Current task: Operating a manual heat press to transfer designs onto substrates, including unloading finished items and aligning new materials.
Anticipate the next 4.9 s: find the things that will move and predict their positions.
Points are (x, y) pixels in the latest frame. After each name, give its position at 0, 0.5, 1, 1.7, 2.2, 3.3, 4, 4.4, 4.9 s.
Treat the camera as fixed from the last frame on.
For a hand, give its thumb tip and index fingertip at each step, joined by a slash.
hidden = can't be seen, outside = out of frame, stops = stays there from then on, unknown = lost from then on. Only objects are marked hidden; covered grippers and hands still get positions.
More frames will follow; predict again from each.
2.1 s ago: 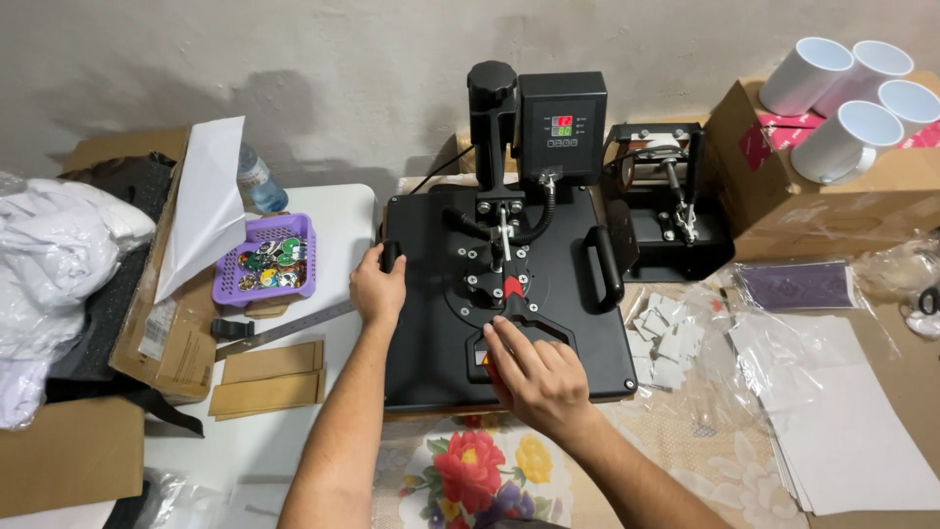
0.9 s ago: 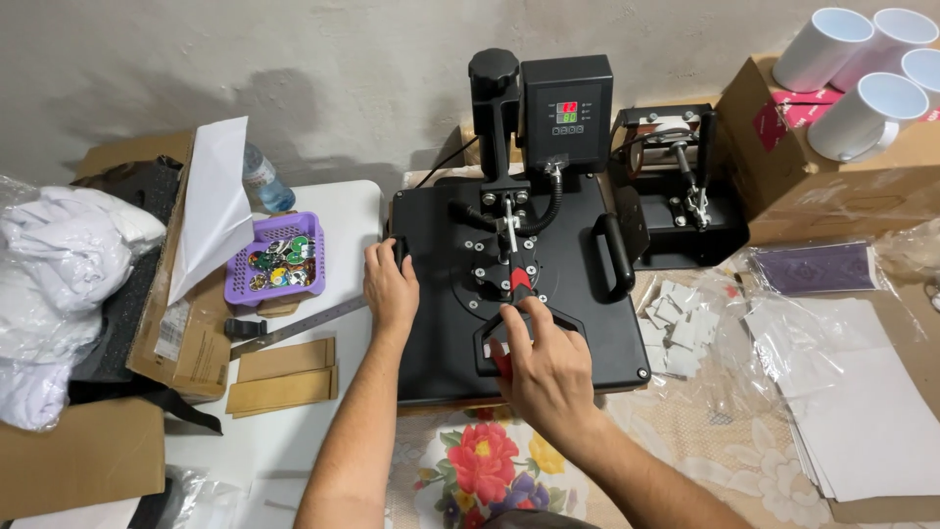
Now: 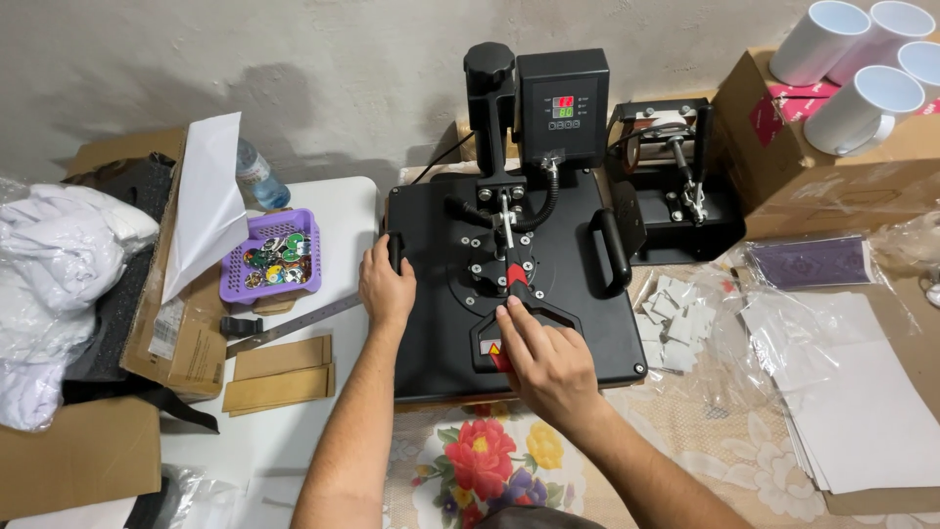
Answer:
right hand: (507, 341)/(502, 313) (504, 349)/(496, 316) (496, 351)/(494, 319) (513, 331)/(507, 302) (520, 338)/(505, 294) (514, 342)/(506, 299) (509, 324)/(506, 270) (499, 147)/(494, 131) (485, 53)/(504, 41)

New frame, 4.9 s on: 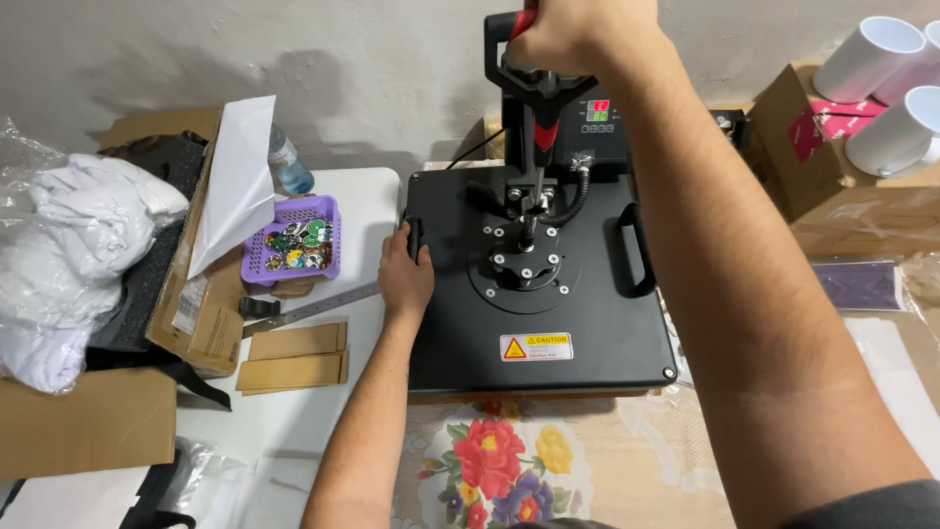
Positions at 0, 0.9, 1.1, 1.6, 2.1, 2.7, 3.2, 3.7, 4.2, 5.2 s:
black swing-away heat press: (529, 269) (529, 266) (529, 266) (530, 268) (516, 266) (444, 247) (396, 185) stops
brown teflon sheet: hidden hidden hidden hidden (553, 295) (553, 295) (553, 295) (553, 295) (553, 295) (526, 298)
left hand: (422, 247)/(405, 226) (421, 247)/(406, 224) (420, 248)/(406, 224) (418, 246)/(408, 221) (411, 234)/(406, 214) (350, 272)/(344, 261) (267, 441)/(267, 433) (307, 430)/(307, 420) (390, 309)/(385, 308) (398, 281)/(395, 281)
right hand: (533, 45)/(554, 35) (512, 40)/(526, 32) (513, 40)/(526, 37) (573, 97)/(576, 55) (644, 310)/(617, 265) (498, 341)/(503, 294) (350, 258)/(387, 255) (335, 253)/(358, 214) (582, 296)/(582, 292) (625, 269)/(628, 273)

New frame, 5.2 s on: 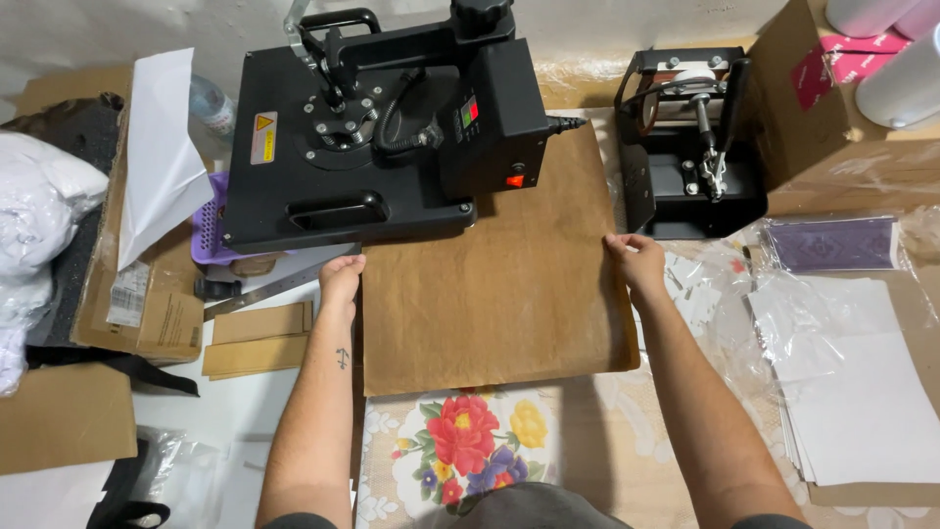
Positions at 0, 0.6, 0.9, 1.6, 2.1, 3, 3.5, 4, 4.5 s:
brown teflon sheet: (496, 279) (488, 338) (498, 504) (496, 455) stops
white paper sheet: hidden (486, 267) (486, 267) (486, 267) (486, 267) (389, 332) (292, 526) (278, 477) (278, 477)
left hand: (364, 257)/(362, 257) (320, 348)/(322, 345) (287, 476)/(276, 483) (356, 378)/(356, 379) (354, 320)/(363, 324) (308, 414)/(308, 417) outside outside (744, 502)/(742, 479)
right hand: (607, 238)/(611, 241) (668, 319)/(666, 326) (727, 431)/(707, 432) (628, 367)/(624, 355) (593, 298)/(573, 314) (534, 322)/(522, 328) (444, 376)/(439, 387) (586, 419)/(582, 423) (897, 440)/(912, 434)

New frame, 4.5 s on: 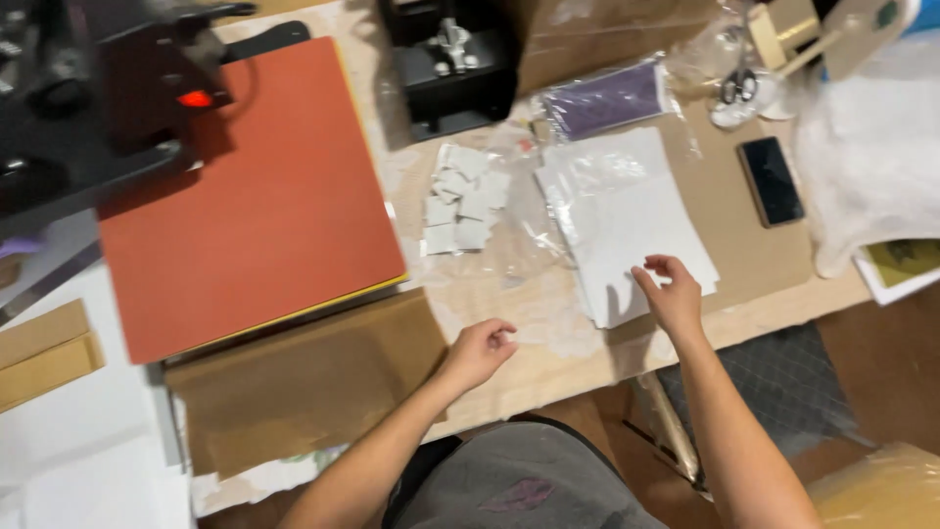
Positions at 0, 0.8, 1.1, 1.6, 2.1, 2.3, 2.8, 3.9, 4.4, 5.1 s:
brown teflon sheet: (308, 385) (308, 385) (308, 385) (308, 385) (308, 385) (308, 385) (308, 385) (278, 356) (245, 367) (247, 287)
white paper sheet: (629, 223) (605, 241) (614, 242) (759, 304) (427, 222) (305, 247) (158, 199) (42, 159) stops
left hand: (513, 348)/(515, 329) (573, 298)/(544, 278) (573, 299)/(541, 277) (591, 319)/(593, 317) (369, 308)/(408, 308) (267, 331)/(300, 329) (183, 276)/(194, 272) (193, 432)/(213, 392) (112, 392)/(121, 383) (143, 343)/(139, 341)
right hand: (634, 268)/(649, 261) (646, 254)/(654, 251) (671, 253)/(673, 257) (817, 323)/(819, 333) (547, 249)/(553, 247) (425, 246)/(431, 253) (334, 229)/(360, 217) (422, 325)/(408, 296) (401, 312)/(395, 305) (386, 302)/(411, 278)

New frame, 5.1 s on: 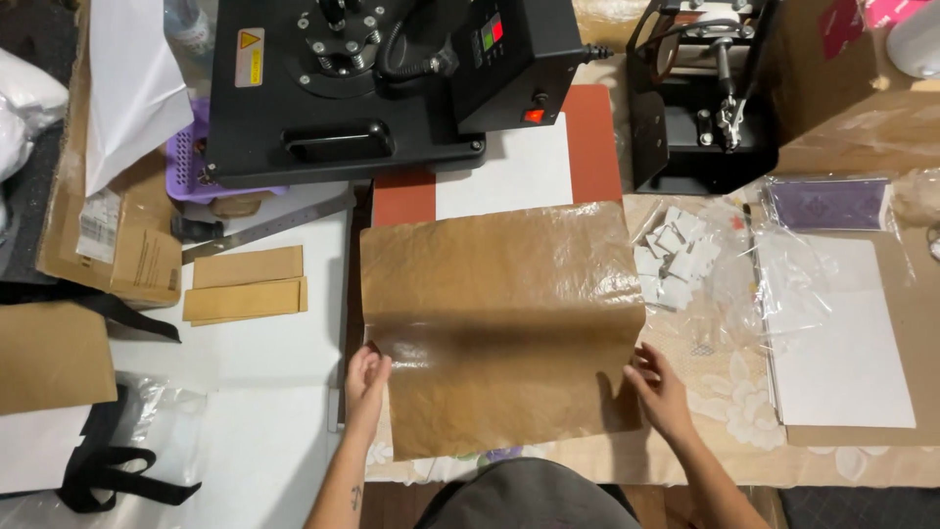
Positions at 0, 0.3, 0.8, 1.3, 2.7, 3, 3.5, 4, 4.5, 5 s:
black swing-away heat press: (350, 76) (350, 76) (350, 76) (350, 76) (332, 74) (348, 95) (439, 176) (494, 184) (500, 182) (511, 184)
brown teflon sheet: (502, 326) (506, 321) (506, 243) (498, 233) (522, 227) (522, 227) (522, 227) (522, 227) hidden hidden
left hand: (388, 357)/(366, 350) (386, 361)/(383, 362) (370, 311)/(373, 314) (363, 297)/(361, 300) (294, 455)/(297, 444) (308, 483)/(312, 471) (437, 414)/(430, 398) (378, 208)/(355, 193) (379, 145)/(347, 104) (385, 152)/(358, 113)
right hand: (623, 367)/(642, 346) (635, 357)/(630, 366) (626, 296)/(630, 295) (627, 286)/(642, 278) (297, 187)/(300, 126) (324, 191)/(352, 167) (510, 232)/(529, 218) (612, 211)/(640, 128) (621, 205)/(642, 119) outside

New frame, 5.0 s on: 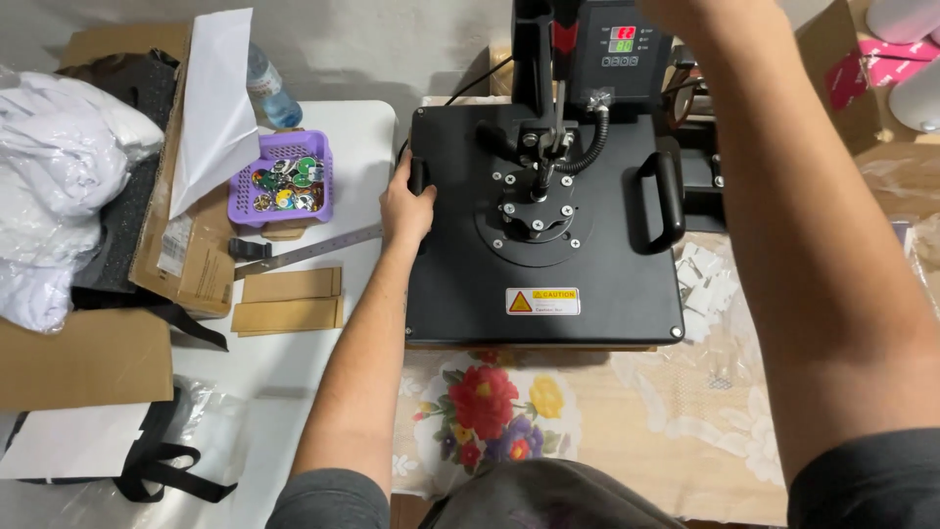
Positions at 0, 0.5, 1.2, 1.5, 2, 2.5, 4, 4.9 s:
left hand: (428, 188)/(407, 154) (426, 192)/(408, 153) (426, 196)/(407, 165) (426, 193)/(406, 164) (423, 196)/(410, 190) stops

